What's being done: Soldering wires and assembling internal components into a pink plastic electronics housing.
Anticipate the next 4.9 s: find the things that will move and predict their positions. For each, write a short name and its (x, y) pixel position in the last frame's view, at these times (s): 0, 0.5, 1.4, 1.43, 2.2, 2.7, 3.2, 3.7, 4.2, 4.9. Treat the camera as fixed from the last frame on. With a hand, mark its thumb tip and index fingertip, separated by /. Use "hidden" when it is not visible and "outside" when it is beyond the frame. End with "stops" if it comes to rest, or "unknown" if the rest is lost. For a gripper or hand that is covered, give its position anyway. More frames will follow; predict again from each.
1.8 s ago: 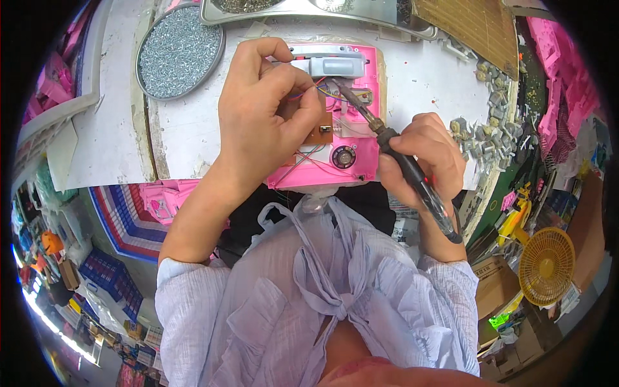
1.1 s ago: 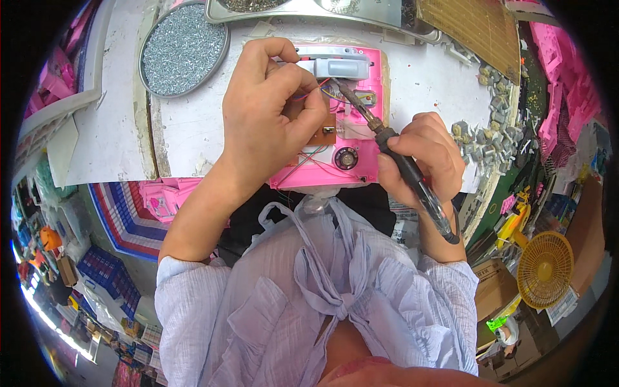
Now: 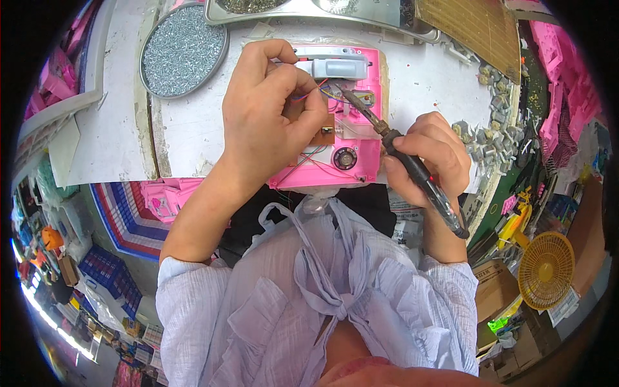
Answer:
black soldering iron: (406, 159) (403, 153) (402, 151) (403, 152) (414, 159) (419, 158) (442, 150) (391, 108) (451, 192) (426, 201)
left hand: (312, 93)/(306, 88) (314, 91)/(306, 86) (313, 90)/(308, 83) (313, 90)/(308, 84) (313, 91)/(306, 84) (312, 90)/(307, 85) (352, 140)/(361, 126) (339, 119)/(337, 114) (335, 145)/(342, 136) (333, 146)/(342, 137)
right hand: (380, 152)/(399, 137) (381, 140)/(389, 128) (377, 140)/(391, 126) (377, 141)/(391, 126) (391, 150)/(409, 135) (398, 149)/(417, 133) (422, 151)/(449, 130) (359, 113)/(374, 71) (433, 186)/(445, 168) (405, 196)/(410, 181)

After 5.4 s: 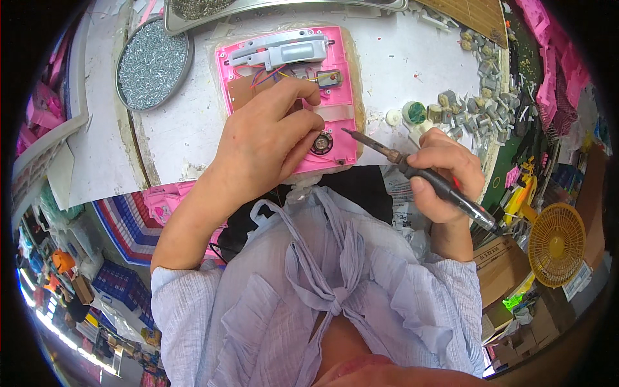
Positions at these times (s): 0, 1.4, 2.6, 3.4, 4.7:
black soldering iron: (426, 177) (421, 184) (557, 170) hidden hidden
left hand: (311, 134)/(315, 125) (307, 142)/(317, 128) (291, 132)/(303, 124) (281, 137)/(290, 121) (297, 107)/(318, 82)
right hand: (408, 177)/(414, 158) (397, 179)/(399, 154) (555, 149)/(553, 146) (323, 152)/(333, 146) (342, 76)/(356, 74)

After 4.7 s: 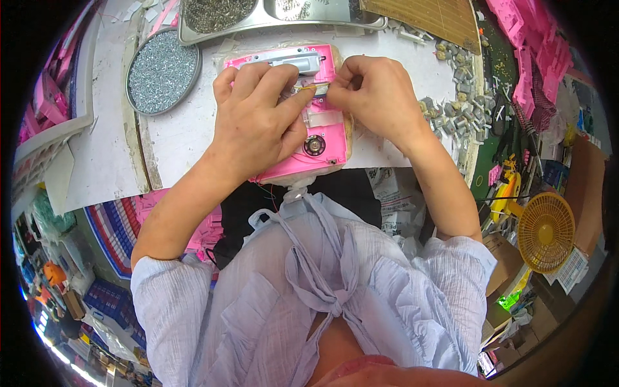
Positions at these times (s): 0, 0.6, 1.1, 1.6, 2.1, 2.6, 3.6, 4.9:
pink plastic back cover: hidden hidden hidden (529, 30) (412, 68) (146, 78) (182, 84) (164, 100)
left hand: (294, 115)/(312, 93) (298, 94)/(305, 84) (319, 80)/(327, 67) (322, 67)/(325, 54) outside (100, 132)/(97, 96) (142, 130)/(140, 101) (129, 147)/(130, 118)
right hand: (332, 88)/(344, 86) (338, 121)/(339, 115) (495, 26)/(505, 24) (527, 31)/(539, 32) (488, 105)/(496, 83) (342, 78)/(345, 65) (340, 87)/(346, 83) (338, 86)/(348, 87)

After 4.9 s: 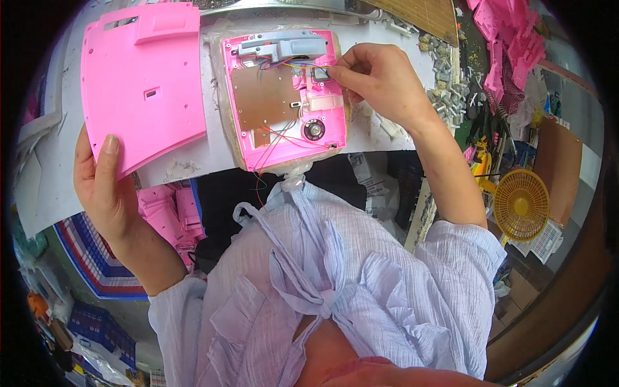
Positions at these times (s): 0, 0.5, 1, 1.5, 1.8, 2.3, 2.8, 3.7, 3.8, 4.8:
pink plastic back cover: (145, 85) (208, 57) (409, 64) (300, 86) (285, 90) (290, 92) (284, 92) (283, 93) (283, 95) (277, 88)
left hand: (105, 142)/(105, 109) (138, 120)/(141, 64) (319, 98)/(326, 71) (277, 121)/(240, 50) (257, 126)/(229, 63) (261, 124)/(240, 63) (255, 128)/(233, 74) (253, 144)/(229, 110) (256, 144)/(229, 114) (262, 168)/(257, 175)
right hand: (333, 72)/(340, 74) (344, 93)/(351, 42) (455, 117)/(452, 80) (348, 128)/(369, 79) (337, 126)/(345, 78) (337, 125)/(336, 83) (337, 125)/(326, 89) (329, 120)/(308, 86) (328, 121)/(308, 86) (266, 152)/(243, 146)

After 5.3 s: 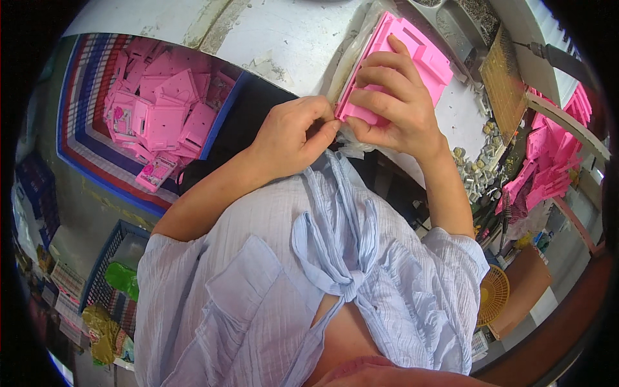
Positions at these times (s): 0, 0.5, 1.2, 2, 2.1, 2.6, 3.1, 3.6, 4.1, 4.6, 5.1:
left hand: (334, 123)/(327, 125) (326, 130)/(319, 124) outside outside outside (345, 24)/(331, 25) (383, 37)/(370, 23) (396, 106)/(390, 97) (401, 121)/(407, 115) (396, 120)/(407, 119) (375, 30)/(381, 19)
right hand: (354, 116)/(355, 98) (352, 112)/(344, 87) outside (441, 19)/(443, 14) (459, 59)/(462, 58) (447, 69)/(452, 67) (439, 100)/(448, 93) (423, 113)/(431, 96) (441, 129)/(450, 117) (451, 135)/(462, 124) (522, 113)/(529, 105)

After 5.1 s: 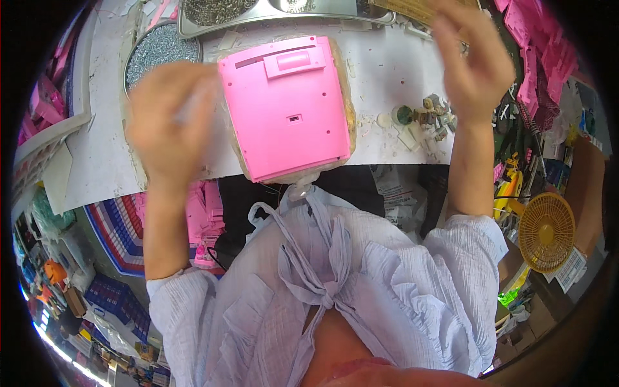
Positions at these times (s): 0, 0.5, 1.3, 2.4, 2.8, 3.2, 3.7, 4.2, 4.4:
gray electric screwdriver: hidden hidden (548, 89) (527, 208) (503, 188) (453, 229) (442, 208) (459, 98) outside
left hand: (220, 91)/(215, 79) (152, 75)/(149, 74) (230, 104)/(229, 101) (309, 160)/(299, 153) (287, 135)/(292, 124) (296, 138)/(293, 132) (299, 138)/(295, 132) (299, 143)/(296, 136) (300, 144)/(296, 139)

